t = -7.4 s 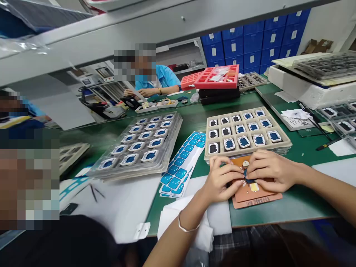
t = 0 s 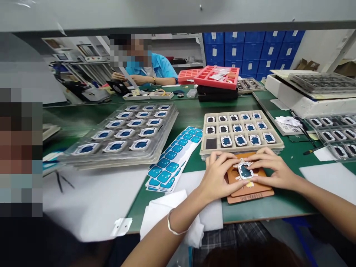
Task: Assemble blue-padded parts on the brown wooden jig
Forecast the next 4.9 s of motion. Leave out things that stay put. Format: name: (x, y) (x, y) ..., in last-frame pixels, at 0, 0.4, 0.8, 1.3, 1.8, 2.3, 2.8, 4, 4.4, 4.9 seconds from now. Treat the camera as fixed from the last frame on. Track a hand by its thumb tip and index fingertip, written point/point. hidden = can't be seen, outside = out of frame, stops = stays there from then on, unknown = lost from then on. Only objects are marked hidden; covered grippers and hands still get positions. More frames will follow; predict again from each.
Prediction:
blue adhesive pad: hidden hidden hidden (247, 167) (245, 167) (247, 168) (230, 131) hidden hidden hidden
white watch-case part: (245, 171) (246, 171) (249, 168) (247, 168) (245, 169) (246, 170) (230, 133) (214, 145) stops
left hand: (250, 183)/(242, 163) (248, 183)/(242, 163) (251, 182)/(246, 152) (245, 179)/(239, 165) (239, 174)/(237, 174) (253, 186)/(249, 176) (241, 172)/(243, 160) (246, 190)/(250, 177) (244, 187)/(249, 176) (245, 187)/(249, 177)
right hand: (252, 176)/(248, 170) (251, 178)/(249, 170) (256, 180)/(250, 157) (255, 167)/(247, 168) (253, 175)/(249, 171) (252, 181)/(250, 179) (232, 140)/(233, 138) outside (250, 232)/(261, 242) (249, 219)/(253, 223)

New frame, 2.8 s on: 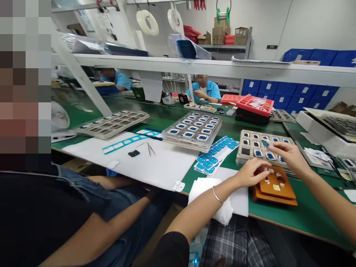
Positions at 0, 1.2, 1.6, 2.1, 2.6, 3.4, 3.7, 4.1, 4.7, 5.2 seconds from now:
white watch-case part: (266, 144) (247, 152) stops
left hand: (269, 175)/(271, 168) (271, 188)/(274, 184) (269, 186)/(273, 183) (270, 187)/(273, 183) (270, 188)/(272, 184) stops
right hand: (268, 149)/(266, 149) outside (265, 239)/(273, 256) (264, 230)/(266, 238) (257, 222)/(255, 225) (254, 234)/(254, 231) (263, 221)/(258, 221) (253, 220)/(253, 220) (249, 224)/(251, 221) (256, 252)/(253, 236)

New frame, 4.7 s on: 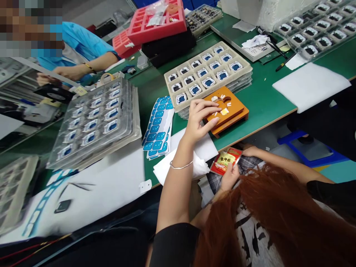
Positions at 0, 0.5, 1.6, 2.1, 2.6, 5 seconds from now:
blue adhesive pad: hidden hidden (168, 131) (164, 130) (197, 84) hidden
right hand: (234, 149)/(235, 145) (243, 161)/(238, 154) (164, 139)/(161, 131) (149, 135)/(157, 124) (182, 86)/(196, 85) unknown

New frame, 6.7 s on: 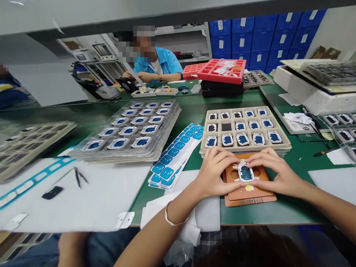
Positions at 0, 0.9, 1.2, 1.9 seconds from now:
blue adhesive pad: hidden hidden (249, 171) (257, 161)
white watch-case part: (245, 173) (245, 173) (251, 169) (258, 160)
left hand: (247, 186)/(241, 163) (248, 187)/(242, 168) (250, 196)/(252, 157) (244, 196)/(254, 164)
right hand: (251, 179)/(246, 169) (250, 180)/(249, 174) (253, 179)/(251, 157) (259, 169)/(258, 150)

